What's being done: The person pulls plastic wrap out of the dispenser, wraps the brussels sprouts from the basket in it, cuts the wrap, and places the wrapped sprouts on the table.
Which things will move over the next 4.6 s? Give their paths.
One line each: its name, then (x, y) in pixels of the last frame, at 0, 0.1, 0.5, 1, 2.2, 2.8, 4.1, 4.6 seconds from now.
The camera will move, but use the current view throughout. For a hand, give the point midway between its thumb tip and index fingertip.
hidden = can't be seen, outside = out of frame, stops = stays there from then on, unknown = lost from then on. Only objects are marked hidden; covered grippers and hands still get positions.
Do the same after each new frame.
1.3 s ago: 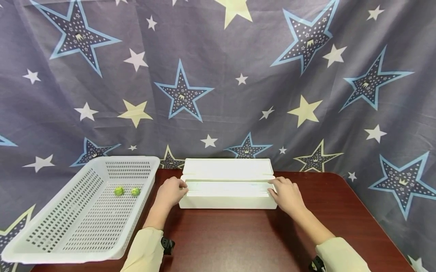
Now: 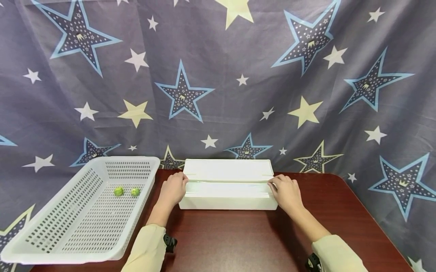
left hand: (183, 179) (183, 179) (183, 177) (183, 177) (182, 173) (180, 172) stops
right hand: (264, 183) (264, 183) (265, 182) (265, 181) (266, 179) (268, 177) stops

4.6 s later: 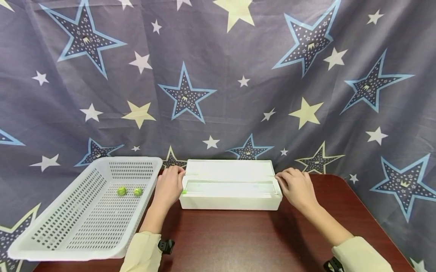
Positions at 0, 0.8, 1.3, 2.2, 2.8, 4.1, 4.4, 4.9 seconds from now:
clear plastic wrap: (230, 182) (230, 183) (230, 183) (230, 185) (230, 186) (232, 194) (233, 198) (233, 204)
left hand: (180, 172) (178, 173) (177, 176) (175, 178) (173, 182) (171, 199) (171, 207) (171, 215)
right hand: (272, 177) (274, 178) (276, 180) (278, 182) (281, 184) (285, 203) (288, 210) (289, 219)

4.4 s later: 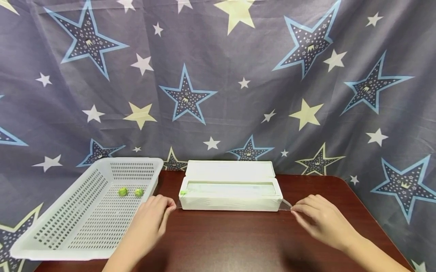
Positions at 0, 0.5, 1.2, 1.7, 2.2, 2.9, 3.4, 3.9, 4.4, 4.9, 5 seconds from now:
clear plastic wrap: (233, 199) (233, 205) (233, 211) (232, 216) (233, 222) (233, 232) (233, 236) stops
left hand: (171, 207) (171, 215) (167, 227) (166, 234) (168, 243) (169, 265) outside outside stops
right hand: (288, 211) (289, 219) (292, 229) (294, 240) (295, 246) (291, 265) (284, 271) outside stops

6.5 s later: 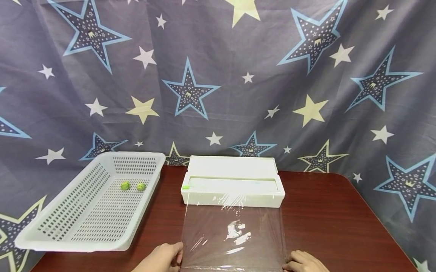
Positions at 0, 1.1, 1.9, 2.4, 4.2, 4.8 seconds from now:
left hand: (174, 265) (170, 269) (168, 236) (138, 180) (139, 184) (137, 187)

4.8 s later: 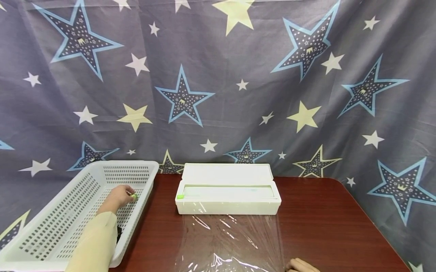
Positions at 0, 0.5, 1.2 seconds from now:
green brussels sprout: (134, 197) (134, 198) (126, 186)
left hand: (129, 197) (129, 200) (122, 185)

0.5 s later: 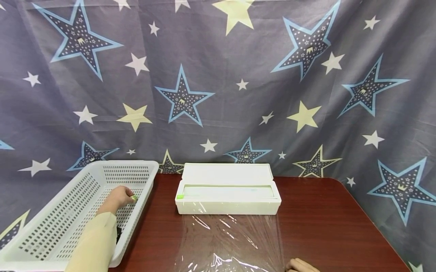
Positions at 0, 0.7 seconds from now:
green brussels sprout: (134, 198) (125, 186)
left hand: (129, 199) (122, 185)

